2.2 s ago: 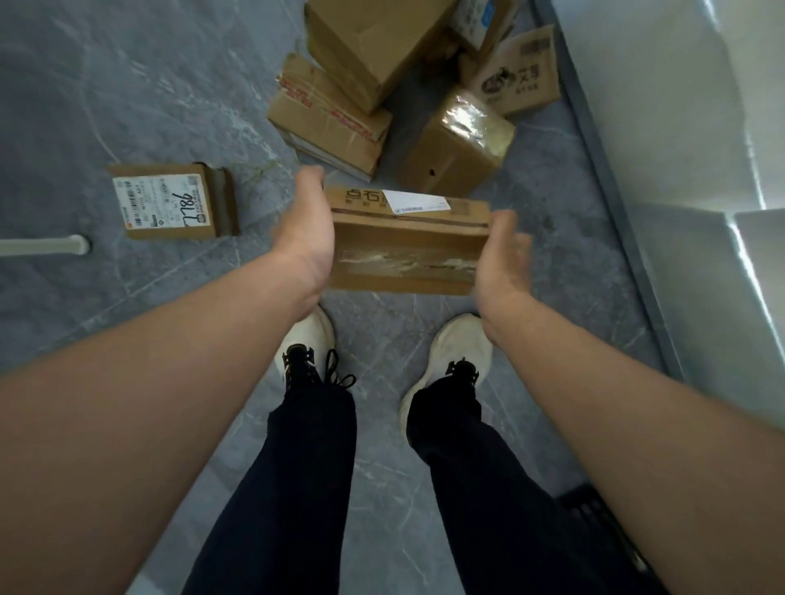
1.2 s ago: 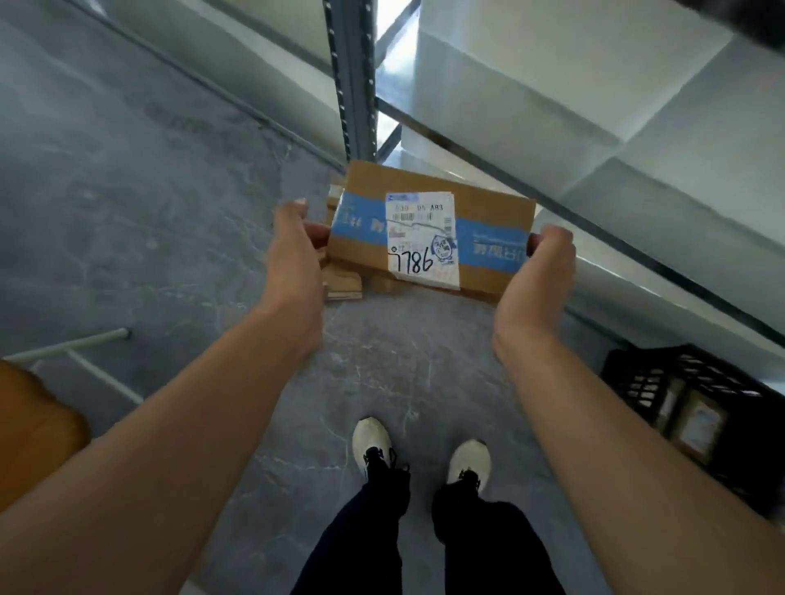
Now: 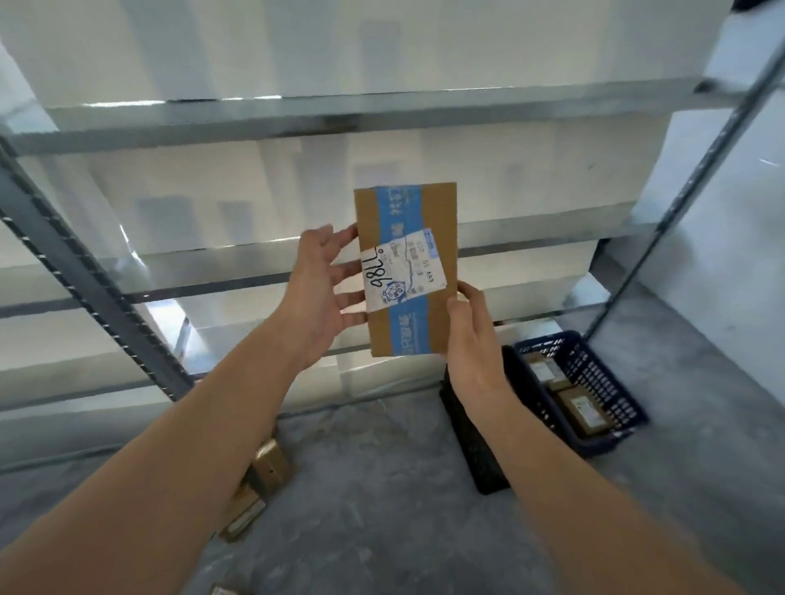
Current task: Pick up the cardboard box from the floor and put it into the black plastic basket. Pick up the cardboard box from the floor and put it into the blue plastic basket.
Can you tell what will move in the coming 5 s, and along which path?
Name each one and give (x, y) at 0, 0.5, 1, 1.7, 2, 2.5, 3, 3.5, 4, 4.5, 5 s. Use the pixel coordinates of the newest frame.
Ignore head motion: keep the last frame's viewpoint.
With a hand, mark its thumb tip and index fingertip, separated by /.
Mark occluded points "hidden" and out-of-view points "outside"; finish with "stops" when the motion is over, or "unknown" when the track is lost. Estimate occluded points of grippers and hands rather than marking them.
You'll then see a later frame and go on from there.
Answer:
flat cardboard box with blue tape: (407, 270) (606, 304) (625, 305) (573, 323) (543, 360) (524, 404) (519, 420) (520, 431) stops
left hand: (330, 231)/(366, 233) (572, 266)/(583, 263) (605, 280)/(616, 283) (558, 300)/(566, 307) (529, 344)/(529, 347) (509, 387)/(514, 389) (505, 404)/(514, 404) (507, 418)/(518, 418) (508, 419)/(519, 421) (513, 389)/(523, 391) (533, 345)/(546, 345)
right hand: (453, 292)/(446, 280) (642, 317)/(623, 302) (663, 302)/(643, 296) (588, 310)/(577, 321) (558, 346)/(550, 350) (533, 391)/(531, 390) (524, 406)/(522, 409) (521, 411)/(523, 421) (522, 416)/(522, 426) (521, 385)/(516, 400) (540, 343)/(536, 351)

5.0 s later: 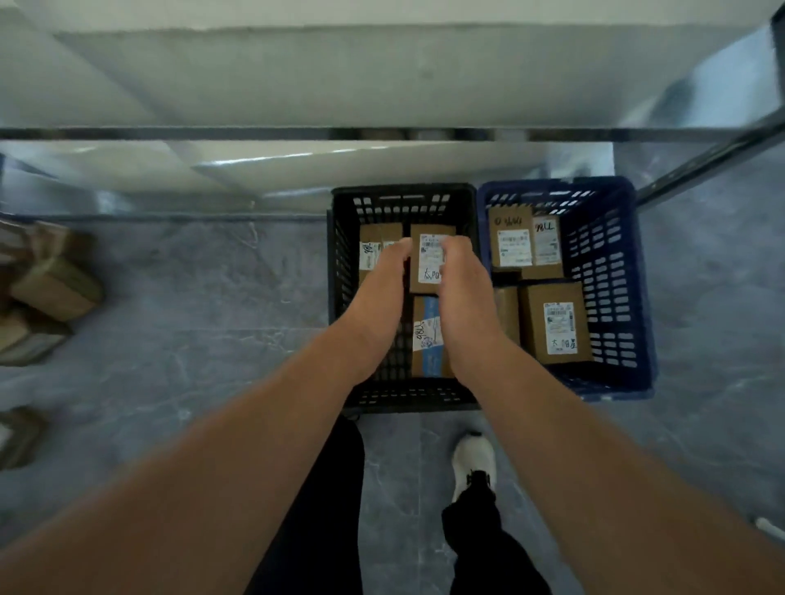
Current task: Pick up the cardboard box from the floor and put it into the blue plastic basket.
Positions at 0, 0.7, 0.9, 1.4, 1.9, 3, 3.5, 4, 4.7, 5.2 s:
small cardboard box with large label marked 7786: (15, 438) (15, 438) (15, 438) (15, 438) (15, 438) (15, 438) (15, 438) (15, 438) outside outside

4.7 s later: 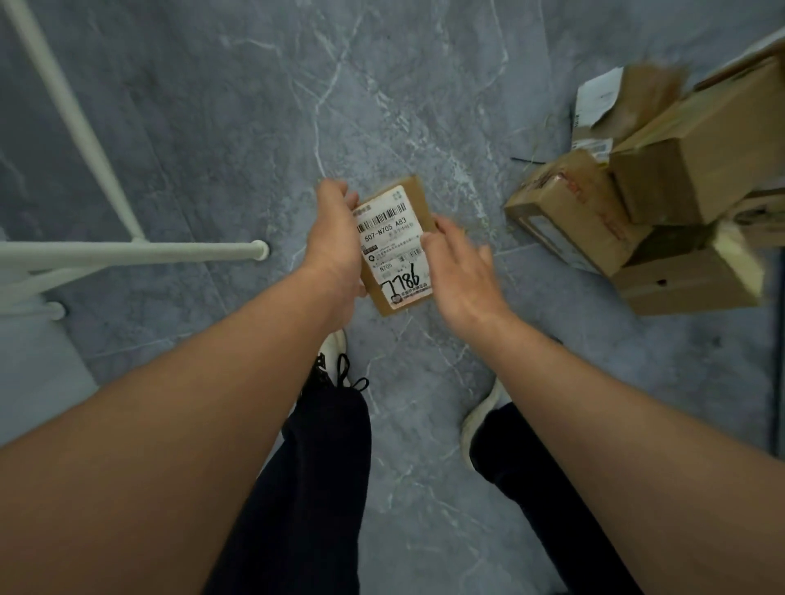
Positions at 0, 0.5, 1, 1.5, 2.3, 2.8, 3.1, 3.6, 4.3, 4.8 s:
small cardboard box with large label marked 7786: (395, 245) (524, 173) hidden hidden hidden hidden hidden hidden hidden hidden
left hand: (339, 188)/(382, 201) outside/(509, 86) unknown

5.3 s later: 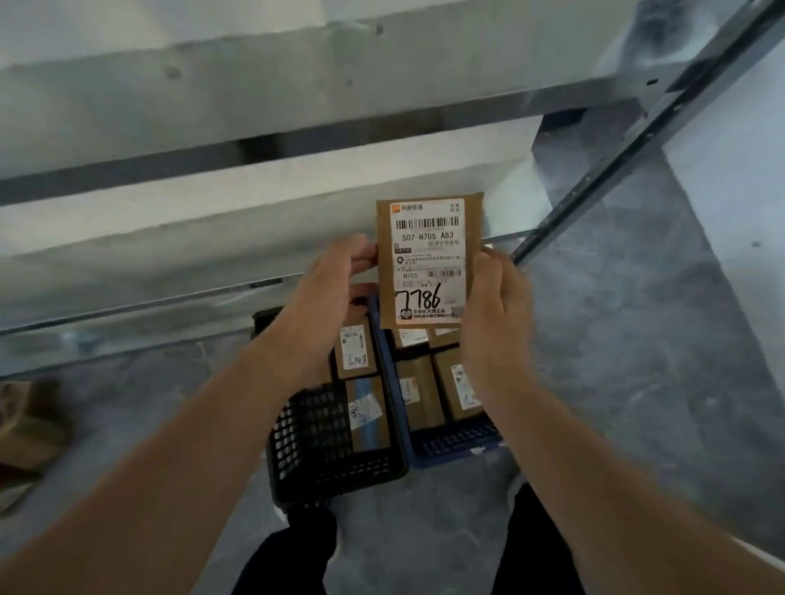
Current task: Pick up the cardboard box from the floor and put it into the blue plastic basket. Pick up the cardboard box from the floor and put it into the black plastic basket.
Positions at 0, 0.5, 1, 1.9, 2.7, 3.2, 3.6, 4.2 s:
small cardboard box with large label marked 7786: (428, 260) (456, 302) (455, 323) (446, 314) (435, 319) (435, 319) (435, 319) hidden
left hand: (357, 237)/(399, 253) (421, 297)/(442, 303) (426, 320)/(441, 327) (430, 315)/(445, 317) (401, 306)/(414, 316) (274, 229)/(307, 222) unknown
right hand: (480, 256)/(452, 257) (482, 296)/(469, 310) (465, 324)/(461, 319) (462, 316)/(458, 314) (434, 295)/(423, 302) (390, 234)/(363, 216) unknown

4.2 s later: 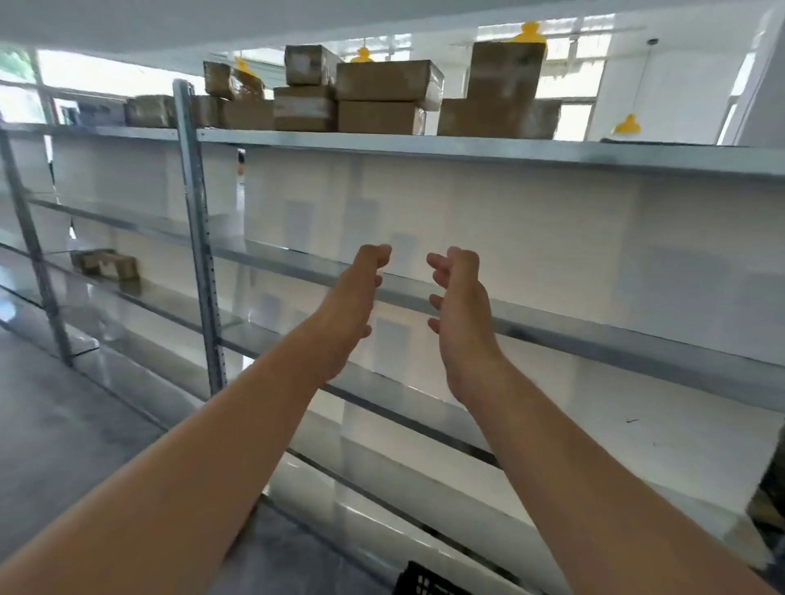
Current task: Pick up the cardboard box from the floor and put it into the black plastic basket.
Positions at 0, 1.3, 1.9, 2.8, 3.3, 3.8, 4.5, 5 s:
cardboard box with crossed white tape: (211, 476) (211, 476) (211, 476) (211, 476) (213, 475) (216, 472) (194, 435) (173, 375)
left hand: (383, 243)/(394, 255) (85, 342)/(101, 348) (125, 328)/(135, 338) (175, 416)/(181, 424) (189, 452)/(191, 452) (188, 445)/(194, 451) (163, 404)/(165, 410) (136, 347)/(146, 352)
right hand: (453, 251)/(422, 259) (125, 323)/(123, 333) (150, 324)/(148, 333) (189, 426)/(182, 438) (204, 451)/(211, 463) (214, 445)/(228, 455) (205, 407)/(206, 419) (181, 349)/(179, 365)

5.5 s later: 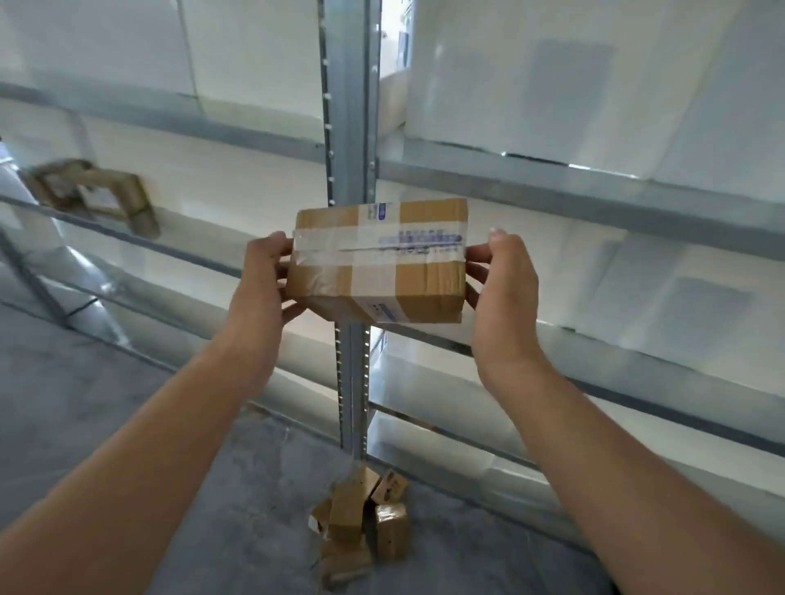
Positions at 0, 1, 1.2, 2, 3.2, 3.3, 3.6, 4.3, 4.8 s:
cardboard box with crossed white tape: (378, 261) (705, 41) (771, 110) outside outside outside outside outside outside
left hand: (280, 236)/(316, 248) outside outside unknown
right hand: (494, 231)/(460, 258) outside outside unknown

